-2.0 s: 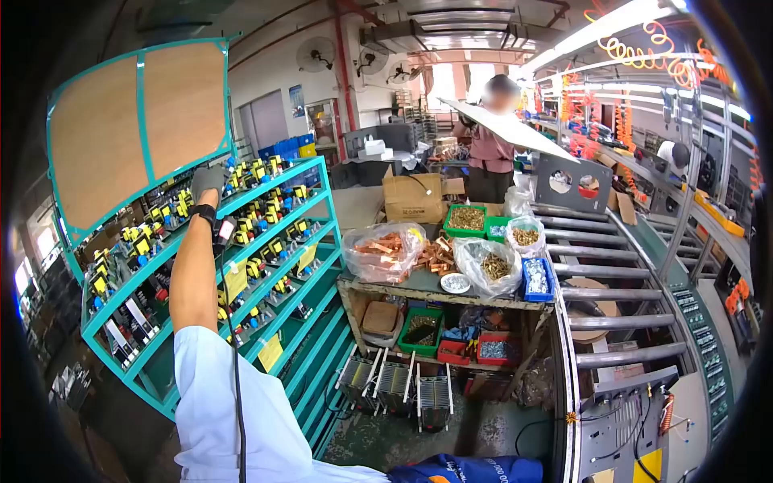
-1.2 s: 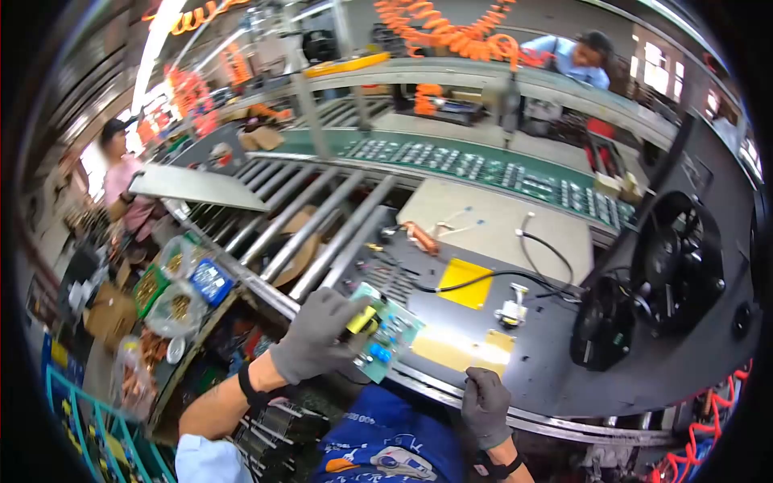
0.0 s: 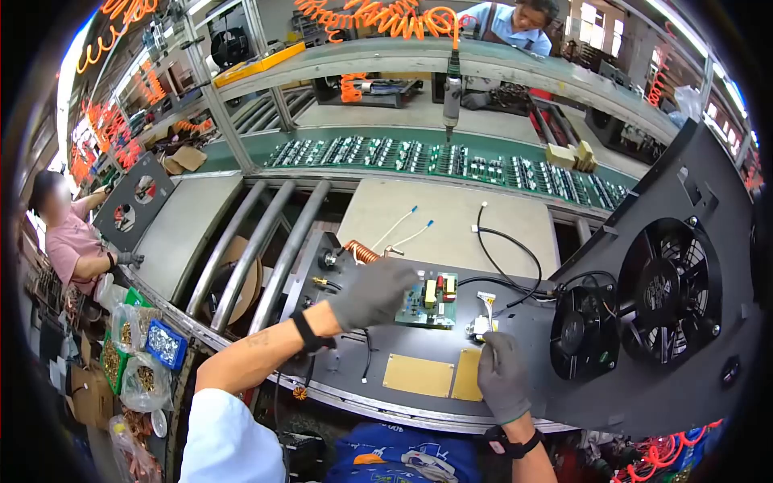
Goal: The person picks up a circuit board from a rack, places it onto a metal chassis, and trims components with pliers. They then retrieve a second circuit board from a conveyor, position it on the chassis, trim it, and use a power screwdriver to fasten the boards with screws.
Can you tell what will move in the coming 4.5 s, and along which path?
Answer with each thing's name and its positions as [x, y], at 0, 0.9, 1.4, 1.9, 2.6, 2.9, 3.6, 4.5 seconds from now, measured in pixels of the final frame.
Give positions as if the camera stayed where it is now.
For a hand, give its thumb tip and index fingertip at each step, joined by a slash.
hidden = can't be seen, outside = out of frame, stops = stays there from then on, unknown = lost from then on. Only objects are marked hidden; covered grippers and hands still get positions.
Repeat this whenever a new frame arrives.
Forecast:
left hand: [399, 292]/[418, 279] [382, 257]/[375, 246] [397, 280]/[395, 290] [400, 283]/[399, 294] [405, 277]/[406, 286] [404, 279]/[405, 290] [407, 280]/[403, 290] [399, 308]/[391, 305]
right hand: [489, 347]/[488, 336] [472, 300]/[473, 296] [458, 279]/[462, 290] [458, 287]/[458, 300] [461, 281]/[461, 294] [462, 282]/[461, 296] [460, 286]/[461, 295] [455, 323]/[462, 323]

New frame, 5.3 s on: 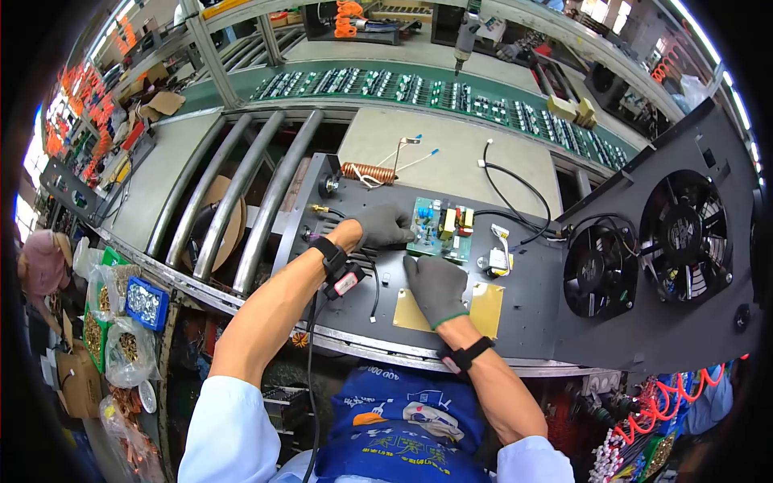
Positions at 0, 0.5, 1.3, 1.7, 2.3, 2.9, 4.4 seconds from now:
right hand: [406, 260]/[422, 277] [409, 253]/[422, 271] [405, 251]/[416, 268] [471, 402]/[474, 404] [567, 392]/[571, 392] [573, 403]/[575, 401] [429, 309]/[436, 277]

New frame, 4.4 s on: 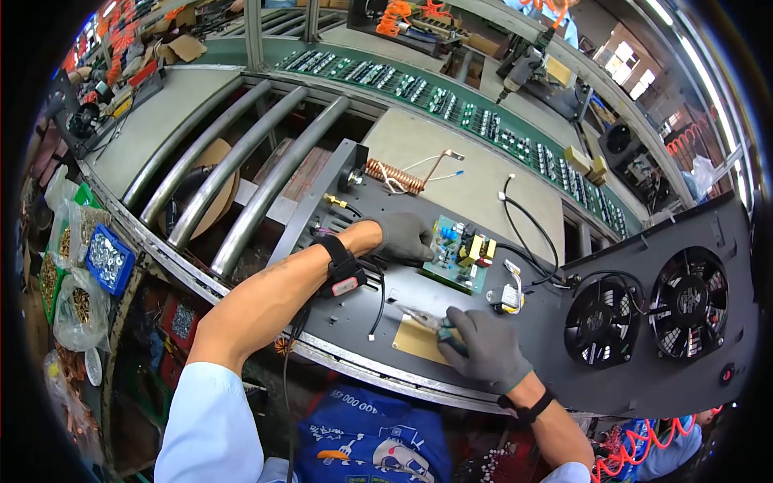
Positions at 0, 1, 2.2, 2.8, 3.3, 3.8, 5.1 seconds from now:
green-handled pliers: [437, 326] [454, 305] [510, 360] [500, 375] hidden hidden [456, 393]
narrow green circuit board with white connectors: hidden hidden hidden [539, 147] hidden hidden [514, 349]
narrow green circuit board with white connectors: hidden hidden hidden [528, 139] hidden hidden [483, 349]
left hand: [429, 257]/[414, 252] [432, 258]/[417, 252] [430, 184]/[424, 183] [506, 156]/[505, 147] unknown
right hand: [442, 338]/[456, 305] [449, 323]/[467, 309] [497, 371]/[514, 362] [500, 377]/[504, 377] unknown

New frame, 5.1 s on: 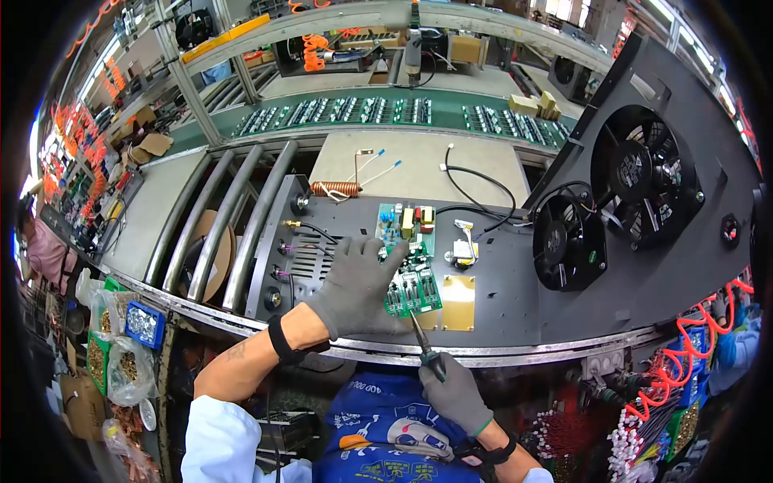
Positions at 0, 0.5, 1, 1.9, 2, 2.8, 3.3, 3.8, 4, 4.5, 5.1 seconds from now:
green-handled pliers: [428, 350] [445, 348] [464, 338] [475, 348] [474, 349] [485, 357] [484, 353] [482, 364] [485, 368] [487, 364] [497, 332]
narrow green circuit board with white connectors: [422, 284] [455, 273] [484, 256] [456, 271] [455, 273] [440, 289] [439, 323] [436, 337] [438, 343] [441, 332] [484, 285]
narrow green circuit board with white connectors: [395, 291] [425, 278] [453, 260] [423, 275] [420, 277] [400, 294] [397, 322] [398, 335] [398, 339] [395, 306] [440, 127]
left hand: [401, 318]/[402, 244] [427, 314]/[433, 232] [446, 294]/[456, 213] [417, 313]/[433, 228] [418, 315]/[430, 231] [400, 330]/[416, 251] [394, 354]/[423, 282] [389, 370]/[426, 297] [391, 376]/[427, 305] [404, 352]/[412, 248] [439, 145]/[440, 111]
right hand: [422, 369]/[428, 368] [436, 371]/[432, 374] [456, 360]/[456, 355] [471, 367]/[470, 365] [470, 368]/[468, 369] [486, 375]/[485, 357] [493, 370]/[491, 347] [483, 382]/[486, 371] [484, 385]/[486, 371] [478, 380]/[482, 363] [486, 337]/[487, 341]

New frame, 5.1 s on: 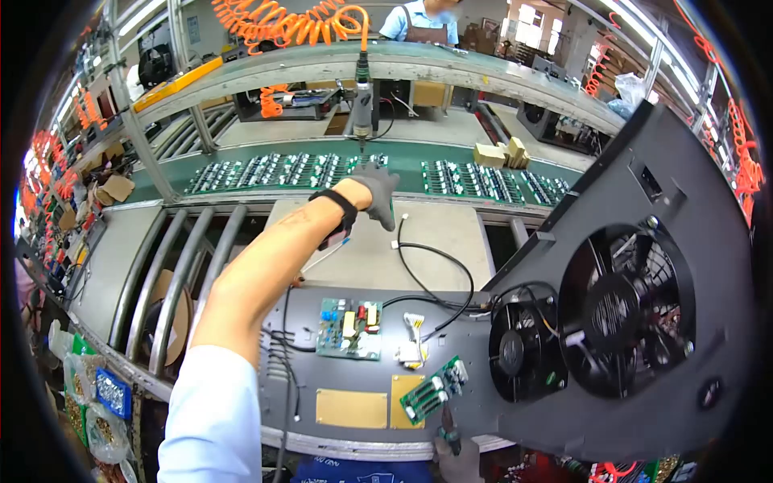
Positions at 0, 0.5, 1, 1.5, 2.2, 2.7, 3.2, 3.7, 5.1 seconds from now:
green-handled pliers: [449, 429] [446, 431] [442, 434] [455, 455] [469, 433] [470, 377] [460, 370] [427, 354] [473, 367]
narrow green circuit board with white connectors: [434, 390] [440, 406] [411, 404] [403, 441] [421, 409] [415, 409] [411, 408] stops
narrow green circuit board with white connectors: [389, 205] [399, 181] stops
left hand: [386, 229]/[389, 184] [402, 189]/[406, 163] [396, 428]/[440, 367] [395, 467]/[412, 417] [419, 433]/[421, 385] [411, 430]/[415, 384] [411, 433]/[410, 385] [404, 433]/[397, 407] [403, 431]/[399, 405]
right hand: [437, 436]/[439, 436] [437, 434]/[439, 429] [436, 447]/[440, 434] [462, 466]/[461, 457] [460, 451]/[459, 442] [442, 380]/[451, 370] [434, 372]/[442, 361] [391, 361]/[402, 349] [440, 361]/[448, 349]

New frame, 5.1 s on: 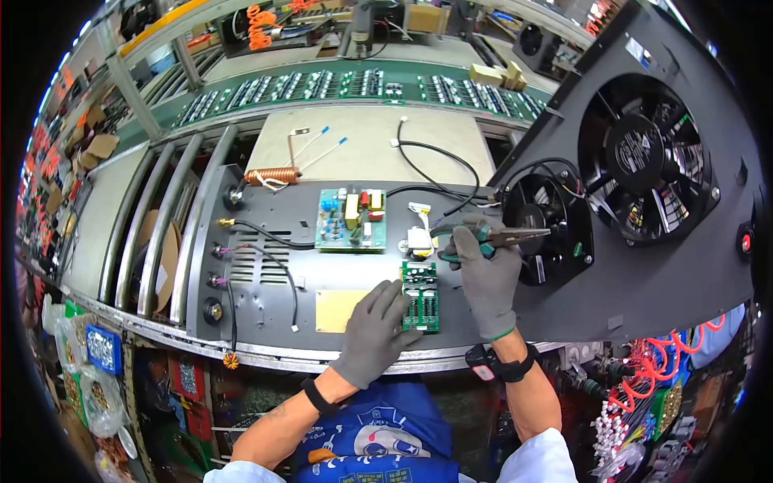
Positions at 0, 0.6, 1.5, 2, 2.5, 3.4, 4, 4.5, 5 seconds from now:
green-handled pliers: [493, 239] [479, 242] [357, 231] [348, 236] [363, 237] [465, 237] [477, 249] [496, 341] [494, 339]
right hand: [457, 231]/[463, 221] [445, 237]/[445, 232] [354, 257]/[363, 242] [348, 259]/[357, 243] [364, 258]/[371, 242] [438, 246]/[453, 248] [454, 257]/[463, 255] [463, 334]/[469, 326] [464, 336]/[468, 328]

